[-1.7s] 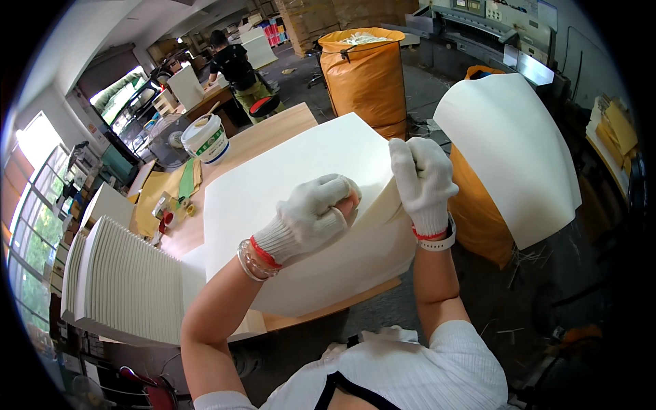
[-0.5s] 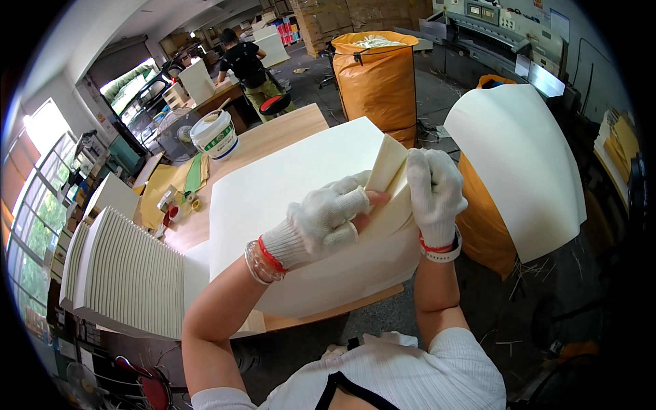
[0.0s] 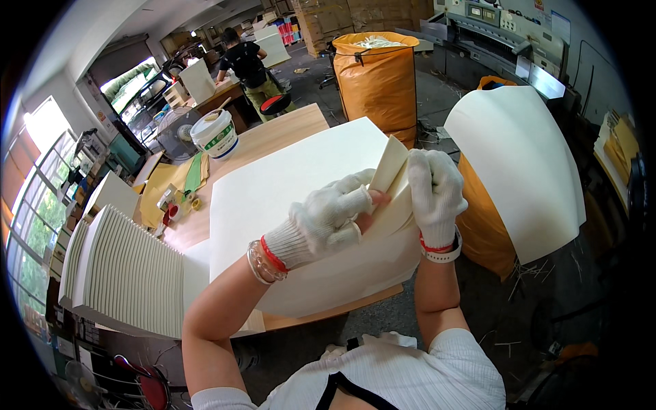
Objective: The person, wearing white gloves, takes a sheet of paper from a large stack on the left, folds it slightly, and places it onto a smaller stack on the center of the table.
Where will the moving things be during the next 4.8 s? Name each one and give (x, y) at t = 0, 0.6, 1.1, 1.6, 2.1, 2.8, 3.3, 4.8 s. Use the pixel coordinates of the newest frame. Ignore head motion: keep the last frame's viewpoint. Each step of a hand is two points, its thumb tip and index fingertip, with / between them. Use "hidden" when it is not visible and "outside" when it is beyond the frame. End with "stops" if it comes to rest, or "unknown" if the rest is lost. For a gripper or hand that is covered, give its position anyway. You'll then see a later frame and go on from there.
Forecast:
bundle of white paper sheets: (302, 193) (301, 193) (301, 194) (301, 194) (301, 194) (302, 194) (292, 194) (197, 266)
left hand: (356, 224)/(381, 204) (360, 228)/(379, 197) (361, 224)/(374, 204) (362, 222)/(377, 199) (365, 227)/(377, 200) (364, 230)/(373, 207) (362, 222)/(374, 186) (208, 283)/(196, 271)
right hand: (411, 156)/(417, 172) (409, 159)/(413, 165) (412, 157)/(413, 166) (412, 156)/(416, 170) (411, 158)/(413, 164) (415, 156)/(418, 172) (401, 199)/(405, 185) (242, 296)/(246, 280)

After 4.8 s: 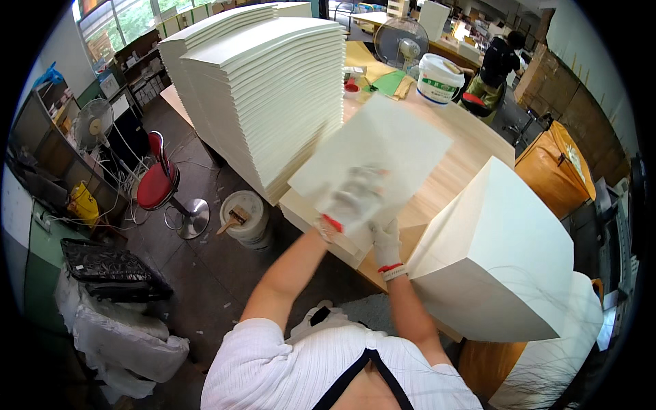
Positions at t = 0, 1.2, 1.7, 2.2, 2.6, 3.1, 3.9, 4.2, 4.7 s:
bundle of white paper sheets: (371, 164) (352, 193) (396, 188) stops
bundle of white paper sheets: (521, 241) (521, 241) (521, 241) (533, 240) (538, 243) (532, 240) stops
left hand: (372, 190)/(378, 172) (277, 210)/(284, 200) (441, 217)/(465, 201) (537, 293)/(543, 292) (537, 303)/(542, 290) (532, 301)/(552, 287) (539, 295)/(552, 296) (534, 293)/(549, 299) (532, 298)/(548, 299)
right hand: (370, 224)/(380, 213) (353, 264)/(363, 249) (562, 323)/(570, 315) (573, 300)/(572, 302) (577, 298)/(576, 296) (578, 297)/(574, 297) (577, 297)/(576, 299) (579, 299)/(575, 300) (579, 297)/(570, 306)

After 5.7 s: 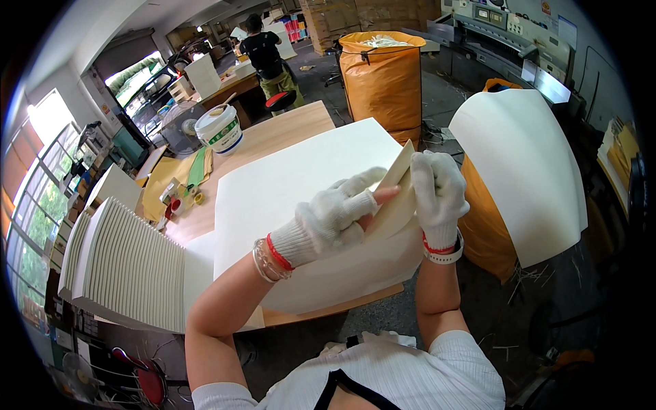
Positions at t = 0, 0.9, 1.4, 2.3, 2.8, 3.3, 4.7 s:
bundle of white paper sheets: (306, 192) (307, 191) (308, 192) (146, 168) (161, 216) (212, 280) (206, 266)
left hand: (367, 232)/(382, 208) (364, 227)/(380, 204) (368, 226)/(382, 201) (104, 189)/(83, 168) (193, 241)/(186, 253) (198, 322)/(195, 314) (239, 280)/(233, 253)
right hand: (417, 157)/(426, 180) (419, 158)/(424, 178) (426, 161)/(425, 170) (234, 301)/(223, 284) (242, 292)/(228, 283) (242, 302)/(251, 289) (449, 194)/(455, 192)

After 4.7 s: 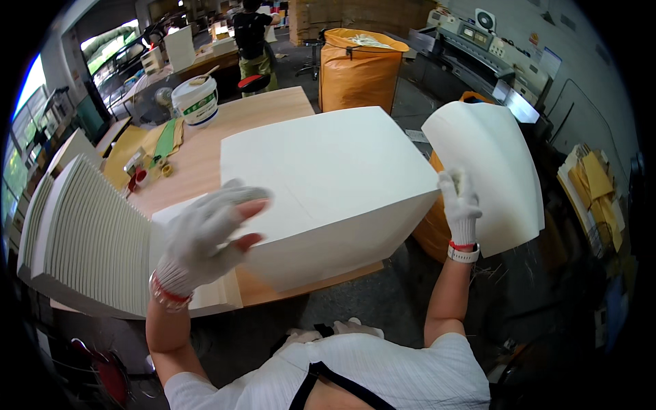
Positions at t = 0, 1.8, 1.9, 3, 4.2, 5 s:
bundle of white paper sheets: (323, 169) (313, 160) stops
left hand: (255, 240)/(259, 206) (373, 201)/(378, 183) (376, 199)/(381, 182) (382, 196)/(396, 175) stops
right hand: (444, 173)/(447, 173) (429, 142)/(428, 156) stops

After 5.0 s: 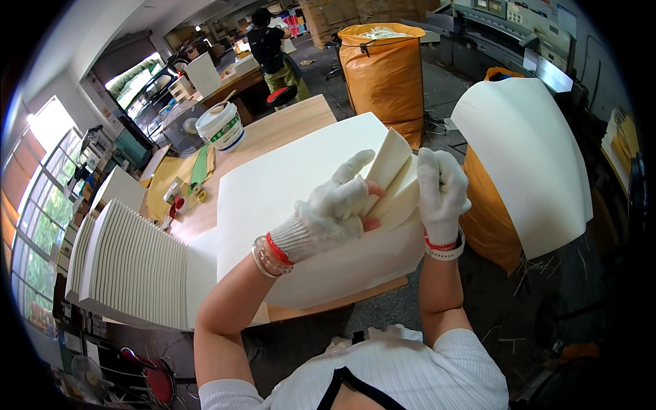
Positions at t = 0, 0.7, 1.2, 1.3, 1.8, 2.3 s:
bundle of white paper sheets: (309, 187) (302, 187) (284, 178) (215, 151) (109, 241) (186, 255)
left hand: (368, 224)/(378, 198) (363, 220)/(376, 188) (317, 174)/(324, 151) (219, 140)/(216, 116) (91, 238)/(80, 234) (211, 254)/(192, 237)
right hand: (419, 157)/(421, 168) (424, 170)/(423, 168) (317, 258)/(309, 244) (274, 281)/(265, 264) (228, 304)/(210, 278) (244, 286)/(243, 275)

